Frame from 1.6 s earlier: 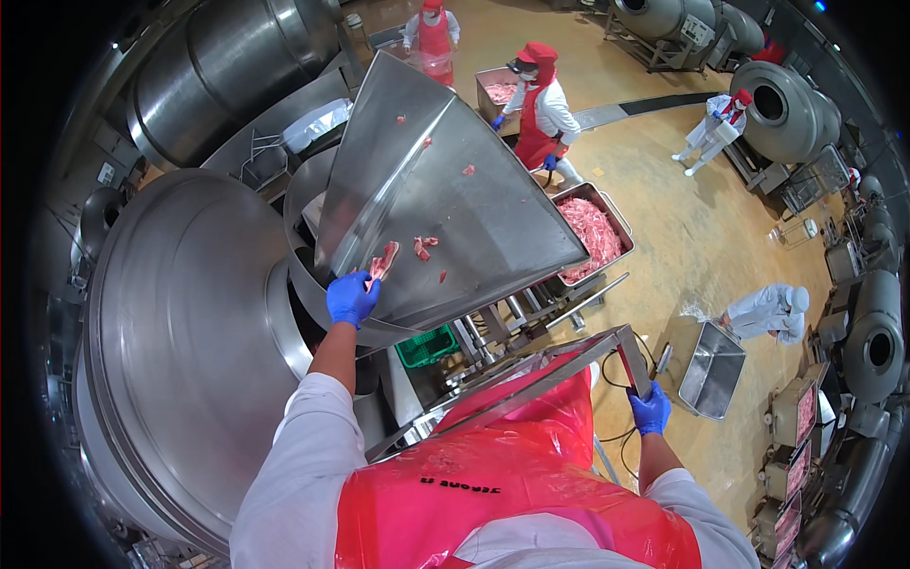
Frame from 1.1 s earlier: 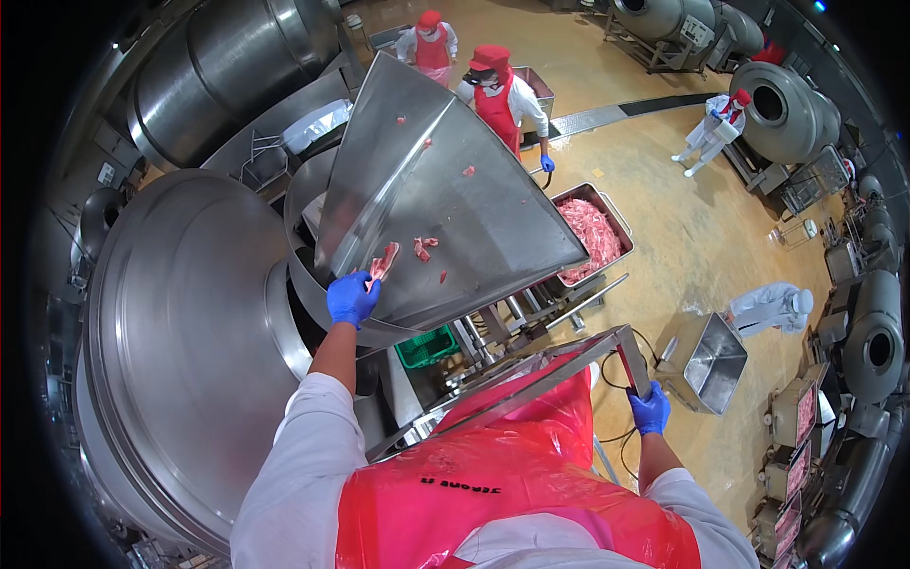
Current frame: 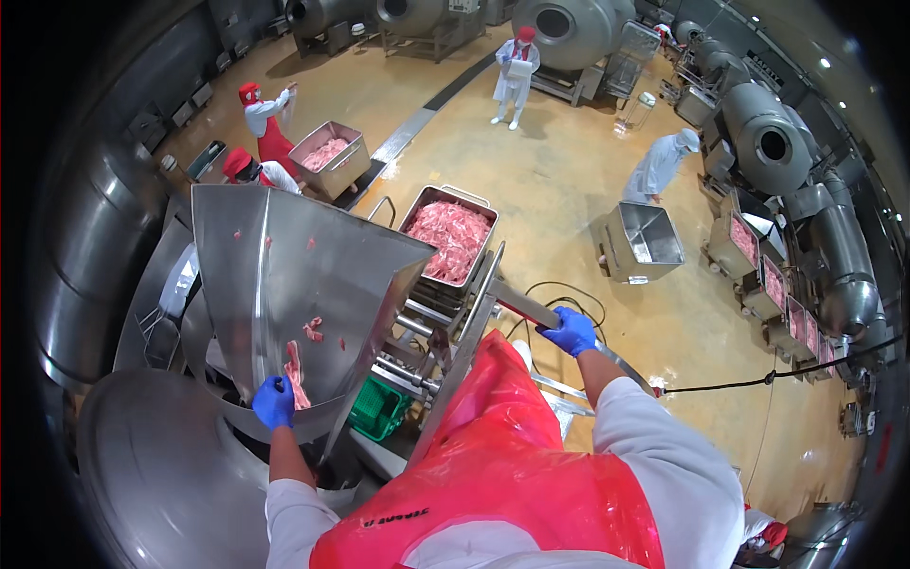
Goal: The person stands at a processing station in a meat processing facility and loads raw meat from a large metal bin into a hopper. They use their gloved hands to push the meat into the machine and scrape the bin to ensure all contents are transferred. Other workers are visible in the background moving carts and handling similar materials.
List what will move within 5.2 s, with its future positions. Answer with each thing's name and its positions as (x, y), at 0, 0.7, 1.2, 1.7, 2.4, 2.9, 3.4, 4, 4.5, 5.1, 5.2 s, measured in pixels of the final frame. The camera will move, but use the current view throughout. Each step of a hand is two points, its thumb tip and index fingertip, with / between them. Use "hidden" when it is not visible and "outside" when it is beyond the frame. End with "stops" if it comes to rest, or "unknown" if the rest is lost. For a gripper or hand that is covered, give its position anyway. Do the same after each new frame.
small raw meat scraps: (313, 329) (313, 329) (313, 329) (313, 329) (313, 329) (313, 329) (321, 342) (340, 342) (319, 300) (190, 288) (230, 351)
left hand: (284, 376)/(279, 381) (300, 375)/(292, 380) (296, 377)/(289, 380) (293, 381)/(289, 388) (301, 381)/(292, 387) (316, 329)/(318, 344) (321, 342)/(316, 345) (345, 346)/(342, 348) (318, 303)/(317, 306) (181, 301)/(179, 299) (215, 362)/(209, 359)
right hand: (539, 330)/(554, 318) (544, 321)/(559, 310) (548, 322)/(565, 316) (548, 327)/(559, 320) (474, 285)/(479, 259) (469, 282)/(467, 270) (479, 284)/(476, 274) (475, 283)/(471, 274) (472, 280)/(469, 272) (462, 279)/(465, 271) (459, 280)/(463, 271)

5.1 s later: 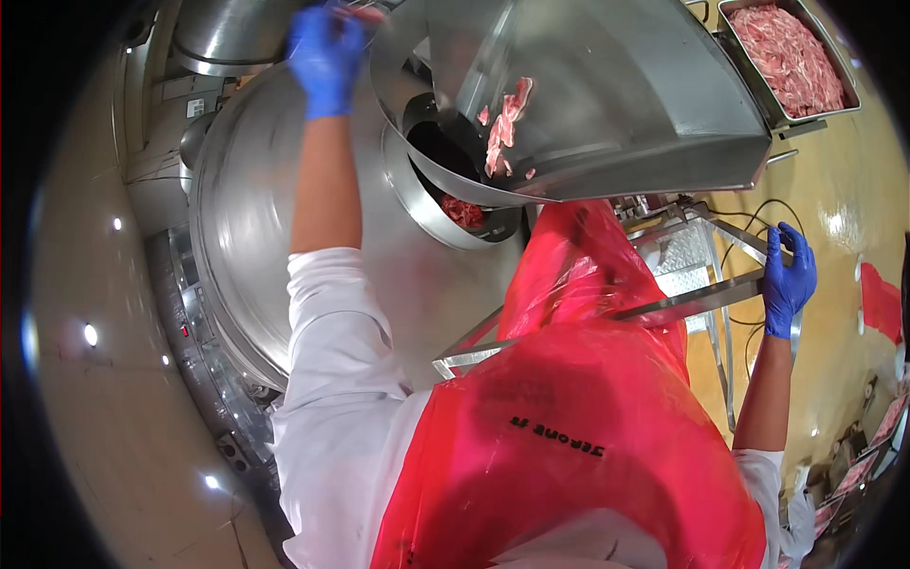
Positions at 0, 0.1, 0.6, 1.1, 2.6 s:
small raw meat scraps: (358, 14) (417, 90) hidden hidden hidden
left hand: (343, 27)/(342, 24) (391, 94)/(385, 87) (428, 123)/(422, 115) (466, 126)/(455, 124) (461, 113)/(451, 113)
right hand: (771, 230)/(781, 223) (768, 227)/(779, 221) (766, 223)/(777, 220) (766, 225)/(774, 227) (748, 213)/(756, 218)

